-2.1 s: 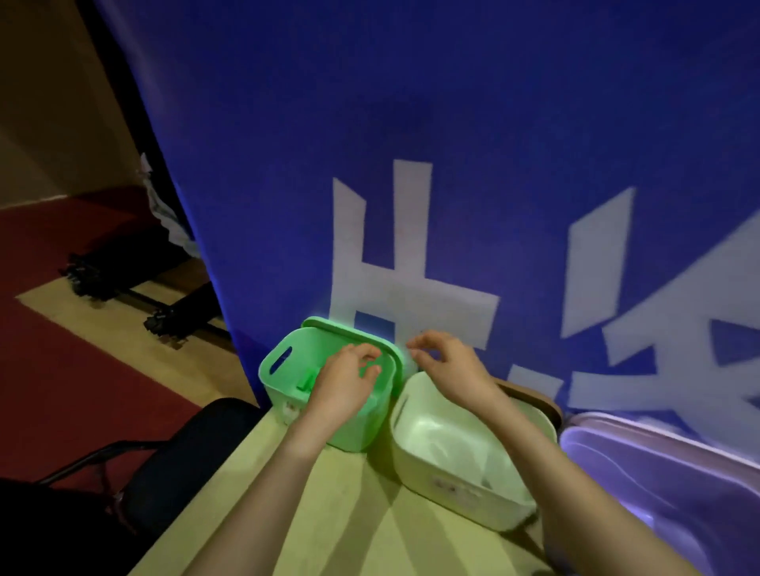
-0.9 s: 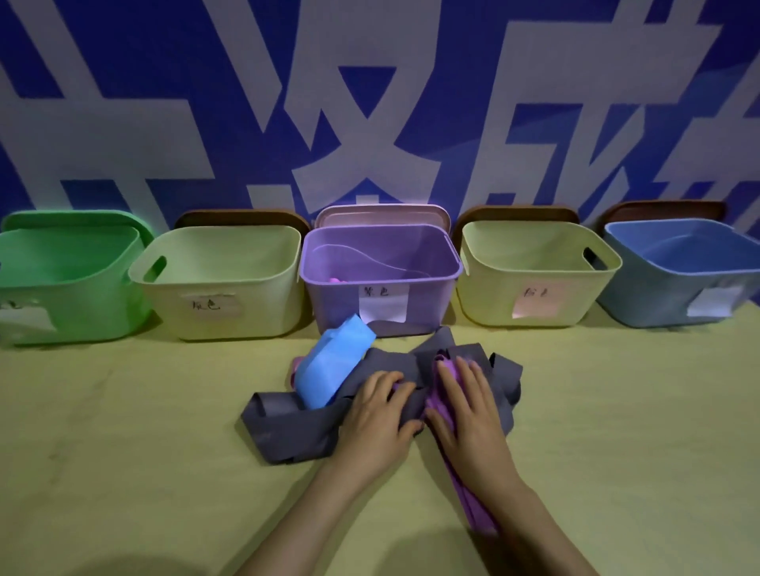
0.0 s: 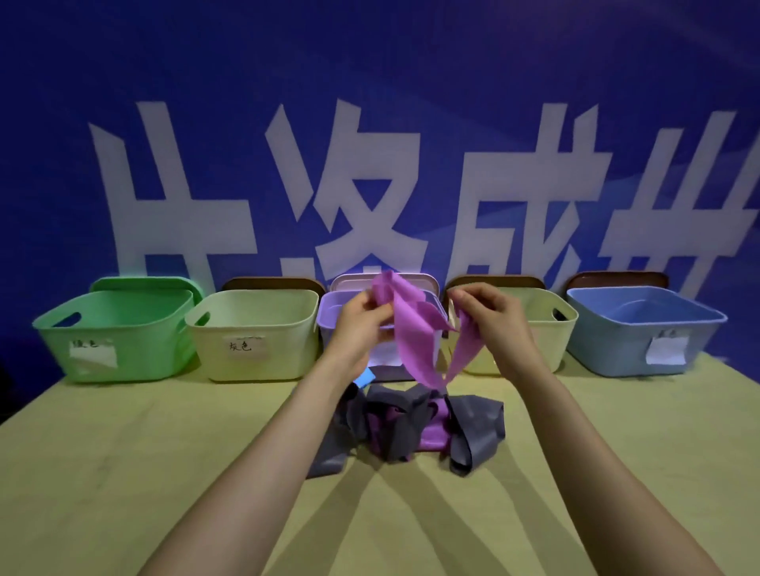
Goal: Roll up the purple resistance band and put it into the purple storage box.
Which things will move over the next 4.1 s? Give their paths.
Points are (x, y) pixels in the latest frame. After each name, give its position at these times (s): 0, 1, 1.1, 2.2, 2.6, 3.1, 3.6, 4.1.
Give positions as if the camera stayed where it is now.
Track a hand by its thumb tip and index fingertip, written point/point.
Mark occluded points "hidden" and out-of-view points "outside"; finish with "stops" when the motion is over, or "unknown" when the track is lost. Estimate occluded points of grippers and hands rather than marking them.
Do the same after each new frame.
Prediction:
purple resistance band: (422, 333) (392, 334) (401, 341) (389, 332) (397, 340) (403, 335) (415, 339) (408, 494)
left hand: (396, 306)/(401, 295) (399, 270)/(397, 257) (401, 271)/(396, 250) (400, 275)/(395, 266) (402, 289)/(407, 278) (407, 374)/(409, 363) (419, 348)/(424, 337) (411, 481)/(406, 461)
right hand: (453, 292)/(445, 296) (406, 283)/(408, 274) (408, 275)/(407, 272) (418, 247)/(406, 242) (416, 241)/(407, 234) (425, 230)/(414, 224) (418, 242)/(409, 236) (403, 364)/(396, 361)

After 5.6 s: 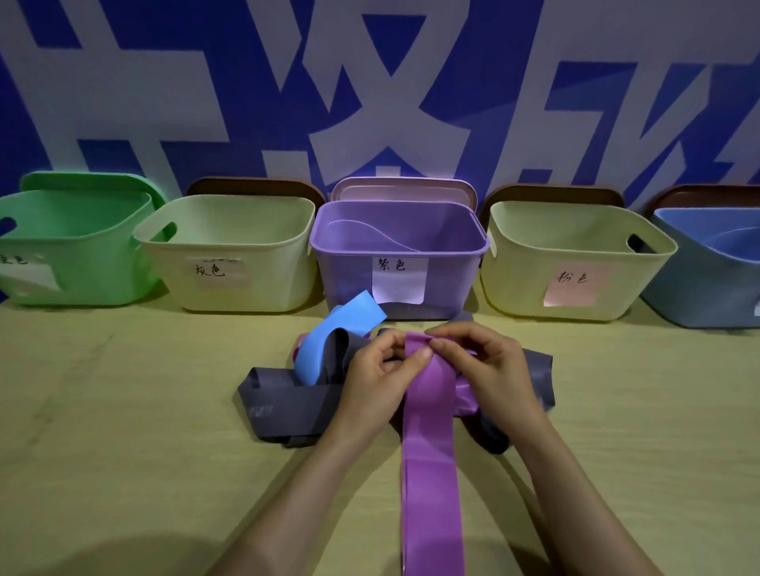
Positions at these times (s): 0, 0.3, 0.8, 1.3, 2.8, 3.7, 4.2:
purple resistance band: (430, 457) (431, 455) (430, 452) (431, 451) (434, 444) stops
left hand: (426, 349)/(428, 347) (432, 347)/(441, 351) (431, 338)/(431, 355) (431, 352)/(435, 348) (440, 367)/(432, 365) (429, 350)/(430, 348) (437, 366)/(427, 351)
right hand: (433, 342)/(429, 333) (432, 346)/(431, 341) (441, 346)/(434, 351) (435, 357)/(438, 347) (440, 353)/(438, 338) (433, 362)/(431, 331) (440, 352)/(429, 351)

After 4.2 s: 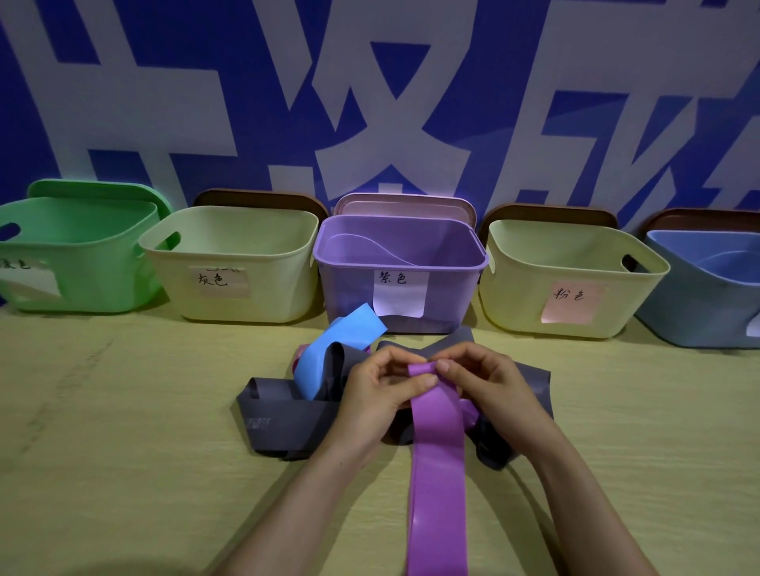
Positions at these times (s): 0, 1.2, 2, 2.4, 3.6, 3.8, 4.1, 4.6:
purple resistance band: (438, 457) (435, 447) (433, 431) (434, 432) (430, 407) (433, 407) (424, 399) (430, 399)
left hand: (437, 380)/(428, 364) (422, 365)/(418, 355) (436, 379)/(440, 367) (432, 358)/(439, 366) (428, 375)/(435, 369) (432, 366)/(441, 366) (422, 352)/(431, 354) (429, 377)/(430, 350)
right hand: (440, 365)/(429, 364) (431, 384)/(429, 351) (438, 374)/(436, 355) (432, 378)/(430, 345) (439, 375)/(439, 352) (438, 378)/(443, 360) (436, 378)/(434, 330) (440, 369)/(431, 355)

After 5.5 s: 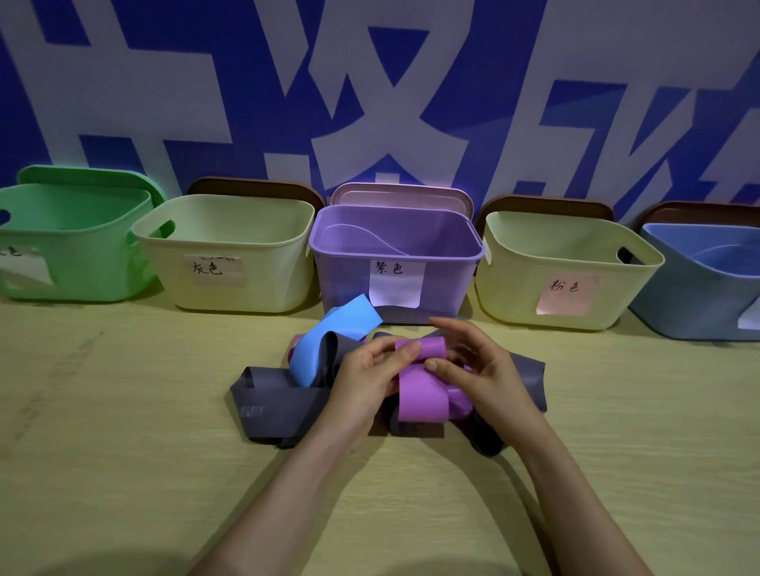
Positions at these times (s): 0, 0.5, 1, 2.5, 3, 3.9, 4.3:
purple resistance band: (423, 380) (422, 375) (432, 355) (427, 340) (421, 350) (387, 176) (373, 225)
left hand: (420, 345)/(425, 343) (425, 364)/(421, 334) (431, 365)/(429, 352) (424, 350)/(422, 323) (417, 359)/(419, 342) (376, 194)/(376, 181) (361, 236)/(367, 226)
right hand: (424, 366)/(426, 326) (431, 359)/(423, 342) (440, 361)/(438, 331) (430, 359)/(437, 321) (430, 370)/(445, 340) (388, 176)/(391, 173) (380, 234)/(381, 239)

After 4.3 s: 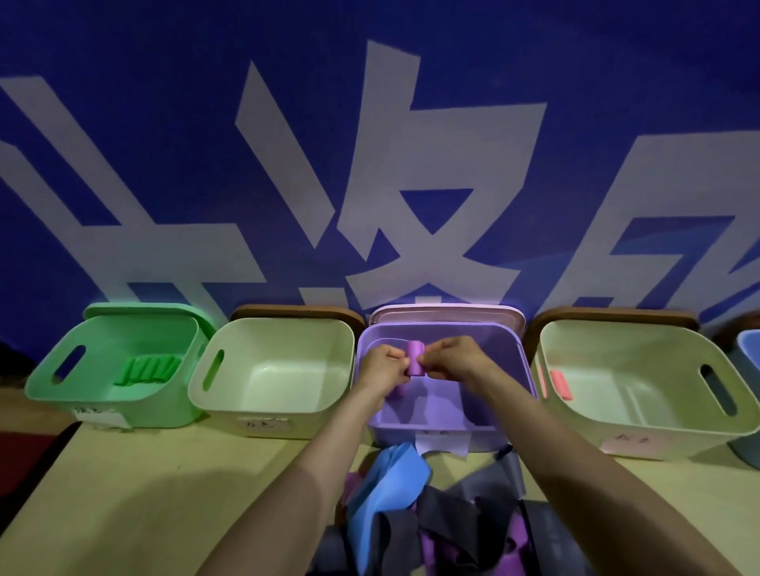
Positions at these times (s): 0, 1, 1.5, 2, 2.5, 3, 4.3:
purple resistance band: (414, 357) (410, 381) (410, 383) (410, 383) (410, 383) hidden hidden
purple resistance band: (508, 546) (508, 546) (508, 546) (508, 546) (508, 546) (508, 546) (473, 539)
dark grey resistance band: (463, 517) (463, 517) (463, 517) (463, 517) (470, 480) (503, 566) (473, 495)
dark grey resistance band: (552, 543) (552, 543) (552, 543) (552, 543) outside outside outside
left hand: (402, 366)/(408, 367) (399, 383)/(396, 384) (403, 362)/(407, 356) (467, 511)/(466, 495) (465, 546)/(471, 517) outside (458, 524)/(454, 518)
right hand: (421, 362)/(422, 361) (411, 381)/(414, 383) (443, 357)/(440, 347) (511, 477)/(504, 457) (540, 548)/(548, 527) outside outside/(494, 516)

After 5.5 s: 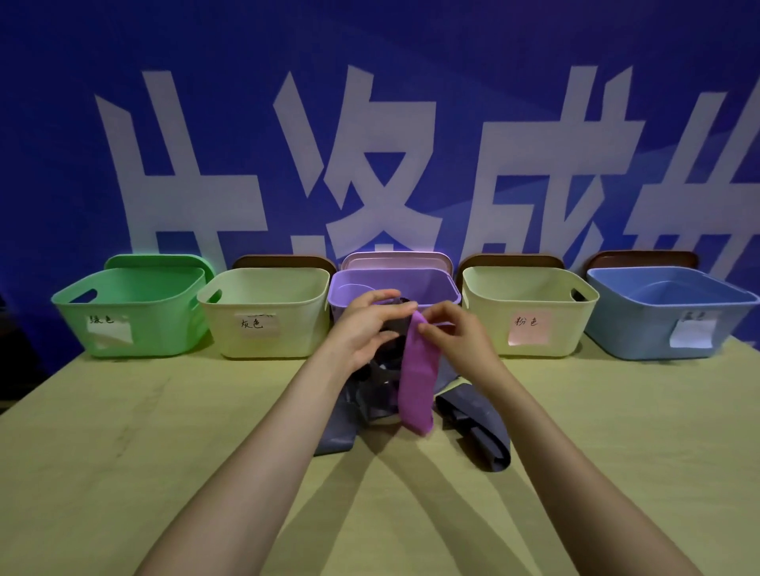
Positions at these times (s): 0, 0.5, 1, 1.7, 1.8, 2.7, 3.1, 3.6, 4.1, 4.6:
purple resistance band: (418, 374) (439, 330) (436, 329) (451, 321) (461, 321) (473, 367) (457, 344) (442, 308) (436, 315) (448, 330)
dark grey resistance band: (384, 362) (395, 341) (401, 382) (421, 380) (428, 383) (432, 332) (404, 395) stops
left hand: (416, 307)/(406, 292) (355, 300)/(356, 292) (417, 312)/(413, 300) (432, 400)/(439, 351) (434, 412)/(442, 354) (396, 292)/(403, 288) (370, 322)/(386, 300) (437, 267)/(425, 254) (412, 249)/(420, 272) (426, 245)/(441, 253)
right hand: (415, 323)/(419, 320) (492, 285)/(482, 284) (446, 257)/(443, 258) (454, 277)/(444, 240) (467, 273)/(452, 242) (488, 312)/(481, 310) (469, 278)/(462, 271) (454, 234)/(463, 201) (450, 232)/(441, 228) (455, 214)/(446, 211)

